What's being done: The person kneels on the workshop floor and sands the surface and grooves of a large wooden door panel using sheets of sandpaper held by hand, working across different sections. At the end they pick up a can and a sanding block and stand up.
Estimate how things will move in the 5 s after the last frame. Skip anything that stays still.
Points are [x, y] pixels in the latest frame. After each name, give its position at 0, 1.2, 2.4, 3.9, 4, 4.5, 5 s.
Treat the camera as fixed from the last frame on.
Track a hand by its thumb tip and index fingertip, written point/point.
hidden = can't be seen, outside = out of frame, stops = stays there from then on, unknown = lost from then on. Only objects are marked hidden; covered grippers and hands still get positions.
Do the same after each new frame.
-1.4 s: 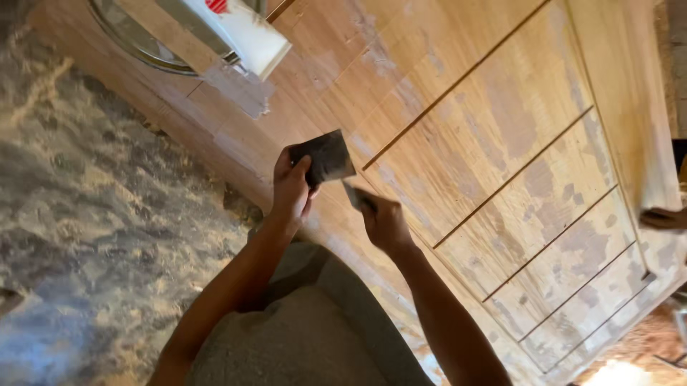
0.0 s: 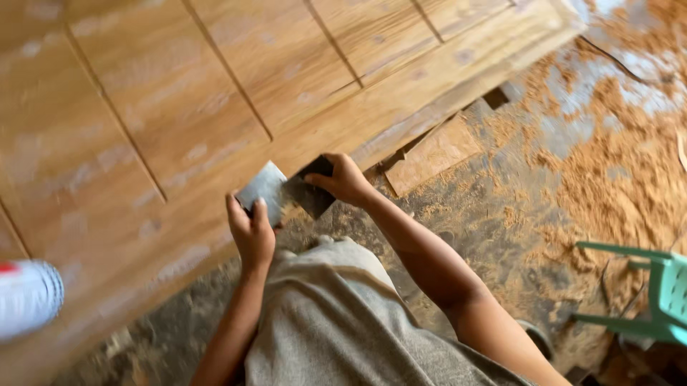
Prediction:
gray metal scraper blade: [263, 193] [331, 224] [330, 218] [314, 229] [317, 228] [332, 222] [359, 256]
dark metal scraper blade: [311, 188] [351, 255] [369, 246] [344, 253] [346, 254] [396, 253] [405, 256]
left hand: [258, 201]/[250, 192] [325, 208]/[334, 208] [311, 201]/[320, 198] [306, 219]/[310, 212] [309, 217]/[313, 210] [323, 209]/[329, 200] [365, 236]/[380, 238]
right hand: [307, 184]/[311, 175] [367, 246]/[370, 241] [375, 239]/[381, 236] [349, 265]/[350, 254] [351, 267]/[352, 256] [402, 255]/[401, 251] [419, 250]/[414, 241]

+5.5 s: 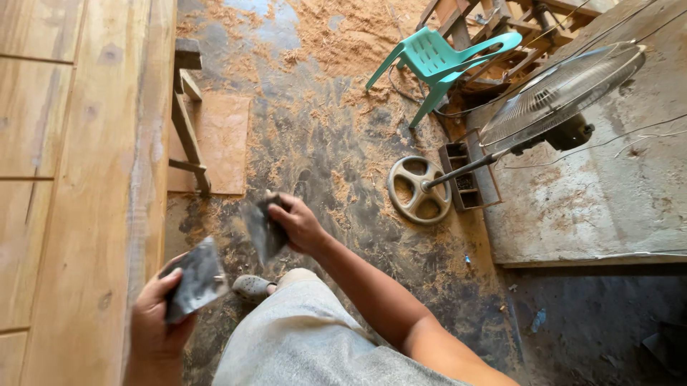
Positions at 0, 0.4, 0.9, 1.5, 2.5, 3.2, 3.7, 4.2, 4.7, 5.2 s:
gray metal scraper blade: [196, 280] [224, 289] [211, 279] [145, 337] outside outside stops
dark metal scraper blade: [265, 227] [232, 240] [228, 233] [125, 298] [200, 331] [133, 338] [93, 369] [105, 378] outside outside
left hand: [170, 275]/[183, 259] [196, 272]/[211, 254] [181, 277]/[188, 264] [109, 362]/[103, 354] outside outside unknown
right hand: [267, 213]/[262, 212] [238, 227]/[223, 215] [195, 204]/[201, 222] [83, 312]/[102, 317] [141, 324]/[148, 329] [119, 335]/[116, 329] [86, 354]/[82, 347] [91, 377]/[77, 383] outside outside

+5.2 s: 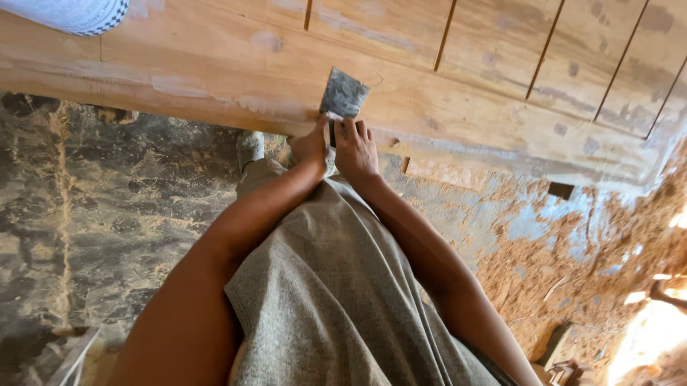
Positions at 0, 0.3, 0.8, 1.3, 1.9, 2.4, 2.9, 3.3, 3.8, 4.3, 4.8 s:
gray metal scraper blade: [345, 93] [345, 93] [345, 93] [345, 93] [345, 93] [345, 93] [345, 93] [345, 93] [331, 93] [323, 135] [254, 172]
dark metal scraper blade: [333, 128] [328, 103] [323, 96] [332, 116] [321, 70] [330, 90] [330, 71] [349, 71] [399, 129] [424, 123] [379, 86]
left hand: [325, 113]/[301, 126] [329, 114]/[311, 127] [326, 115]/[301, 129] [329, 114]/[305, 131] [330, 113]/[305, 129] [330, 112]/[298, 130] [329, 112]/[296, 127] [326, 112]/[297, 123] [316, 107]/[288, 132] [302, 147]/[301, 144] [227, 181]/[223, 174]
right hand: [341, 145]/[338, 124] [336, 120]/[333, 104] [332, 118]/[328, 99] [341, 114]/[330, 99] [336, 101]/[328, 83] [339, 98]/[328, 85] [340, 93]/[334, 82] [356, 81]/[345, 68] [403, 135]/[398, 122] [423, 133]/[417, 118] [379, 101]/[370, 87]

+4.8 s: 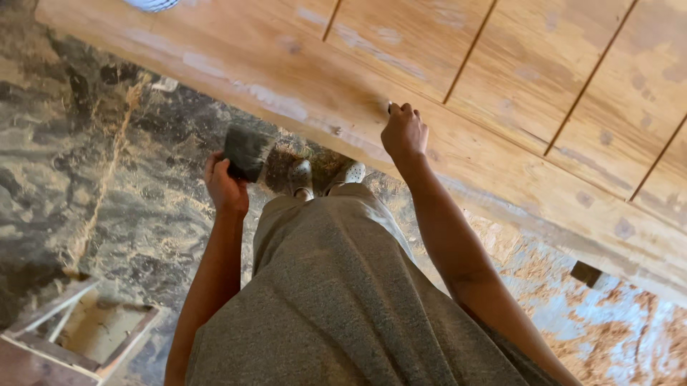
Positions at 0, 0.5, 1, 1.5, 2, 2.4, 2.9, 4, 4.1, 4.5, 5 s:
gray metal scraper blade: [248, 152] [254, 156] [425, 232] [502, 300] [558, 372] [590, 356] [563, 339] [483, 199] [495, 187] [520, 172] [517, 155]
dark metal scraper blade: [390, 108] [361, 156] [445, 262] [493, 320] [514, 324] [514, 329] [492, 317] [466, 227] [475, 213] [494, 189] [491, 175]
left hand: [227, 159]/[227, 152] [259, 156]/[257, 143] [411, 193]/[410, 190] [488, 248]/[489, 249] [506, 298]/[508, 306] [521, 284]/[523, 290] [508, 279]/[508, 282] [446, 172]/[448, 172] [462, 165]/[462, 166] [467, 176]/[470, 165] [452, 209]/[474, 177]
right hand: [387, 122]/[382, 108] [359, 156]/[356, 145] [430, 267]/[448, 262] [477, 328]/[485, 324] [529, 333]/[515, 321] [530, 327]/[522, 329] [497, 307]/[498, 305] [462, 232]/[468, 230] [473, 223]/[480, 217] [490, 205]/[497, 189] [482, 192]/[486, 185]

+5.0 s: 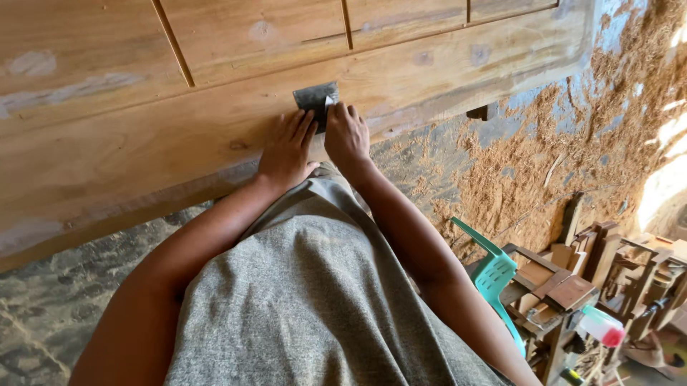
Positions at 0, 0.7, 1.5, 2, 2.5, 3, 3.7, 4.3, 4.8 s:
dark metal scraper blade: [328, 105] [331, 100] [338, 99] [333, 104] [334, 95] [335, 88] [300, 114] stops
left hand: [320, 167]/[315, 120] [326, 167]/[319, 120] [324, 166]/[319, 121] [325, 163]/[319, 120] [325, 162]/[319, 118] [327, 161]/[321, 118] [323, 178]/[316, 144] stops
right hand: [333, 130]/[332, 119] [341, 123]/[334, 107] [347, 124]/[339, 111] [345, 125]/[335, 113] [343, 116]/[333, 103] [341, 112]/[334, 104] [313, 139]/[305, 123] [316, 127]/[307, 115] [314, 128]/[311, 109]

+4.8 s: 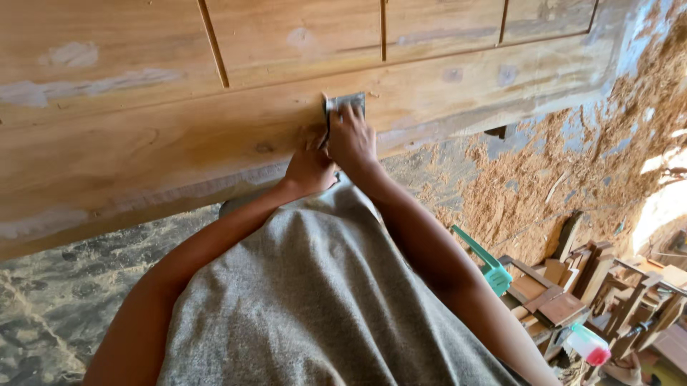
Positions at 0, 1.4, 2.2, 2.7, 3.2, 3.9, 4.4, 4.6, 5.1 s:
gray metal scraper blade: [347, 104] [351, 123] [349, 135] [347, 130] [341, 146] [350, 143] [315, 138] [302, 137] [368, 141]
dark metal scraper blade: [326, 113] [391, 139] [387, 155] [388, 157] [398, 159] [381, 177] [393, 80] [401, 187] [396, 147]
left hand: [338, 179]/[335, 149] [342, 150]/[348, 98] [338, 158]/[346, 105] [340, 113]/[347, 92] [325, 134]/[340, 139] [340, 124]/[349, 131] [310, 129]/[311, 135] [300, 125]/[301, 133] [362, 132]/[357, 135]
right hand: [335, 131]/[334, 111] [390, 144]/[393, 131] [389, 155]/[389, 149] [394, 157]/[393, 149] [412, 149]/[410, 146] [376, 163]/[384, 158] [402, 86]/[392, 83] [393, 182]/[390, 185] [399, 150]/[395, 142]

